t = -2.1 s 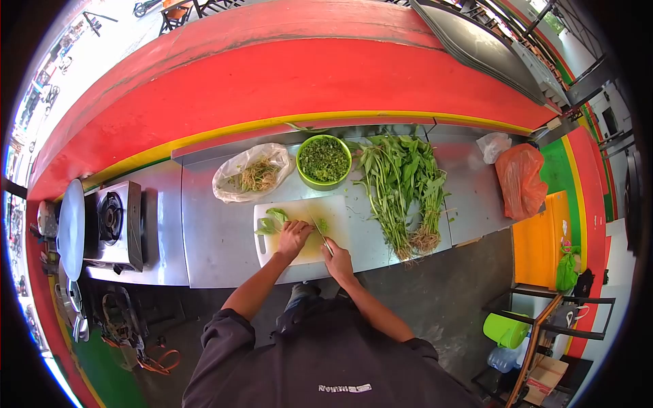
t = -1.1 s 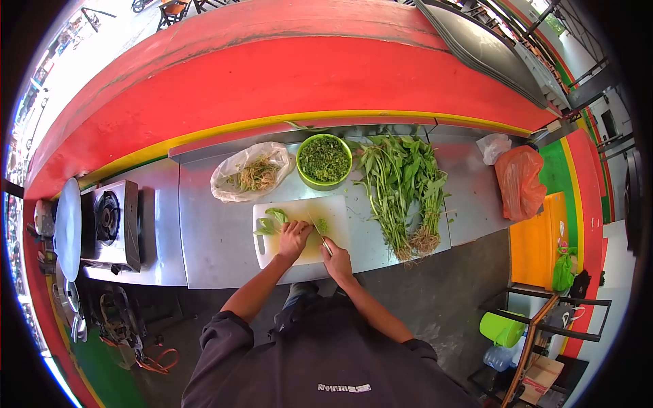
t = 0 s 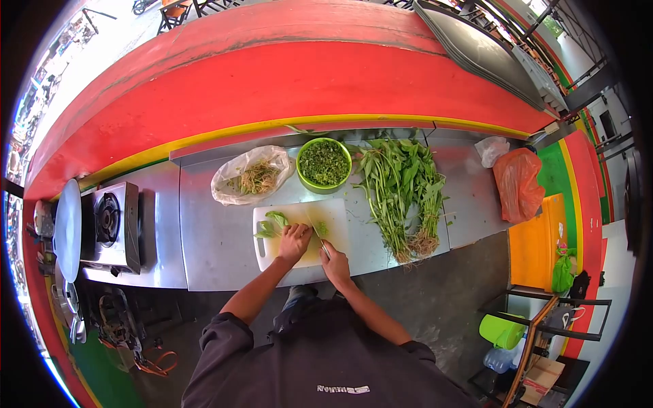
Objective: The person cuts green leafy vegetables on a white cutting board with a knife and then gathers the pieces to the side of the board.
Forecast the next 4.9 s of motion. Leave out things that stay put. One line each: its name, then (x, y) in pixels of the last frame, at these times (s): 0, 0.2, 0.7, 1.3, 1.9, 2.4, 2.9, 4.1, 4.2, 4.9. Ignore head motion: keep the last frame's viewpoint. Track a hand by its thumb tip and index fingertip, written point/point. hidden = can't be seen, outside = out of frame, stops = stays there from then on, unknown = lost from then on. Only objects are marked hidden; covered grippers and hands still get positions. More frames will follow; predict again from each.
kitchen knife: (319, 237) (319, 237) (321, 241) (323, 246) (331, 238) (334, 237) (342, 247) (357, 250) (357, 251) (326, 250)
left hand: (307, 233)/(311, 227) (310, 235)/(311, 227) (311, 236)/(310, 230) (310, 235)/(309, 229) (322, 241)/(324, 228) (328, 248)/(339, 233) (320, 237)/(324, 221) (278, 240)/(289, 229) (279, 239)/(288, 231) (281, 240)/(286, 234)
right hand: (320, 247)/(322, 238) (321, 247)/(323, 238) (321, 250)/(324, 241) (325, 258)/(329, 249) (341, 258)/(344, 247) (349, 259)/(351, 246) (355, 266)/(358, 254) (360, 255)/(361, 247) (360, 256)/(361, 248) (338, 265)/(337, 258)

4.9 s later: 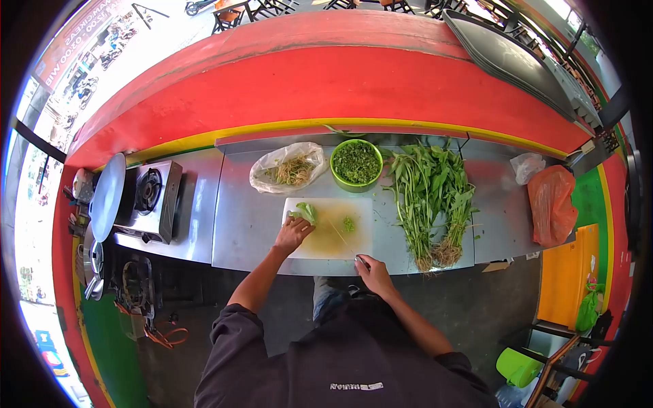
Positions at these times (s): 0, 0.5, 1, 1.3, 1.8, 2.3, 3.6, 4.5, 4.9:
small bunch of leafy green stalks: (304, 213) (304, 212) (304, 215) (310, 225) (319, 226) stops
left hand: (307, 230)/(313, 225) (306, 230)/(316, 225) (316, 225)/(320, 222) (321, 231)/(324, 226) (330, 232)/(333, 228) stops

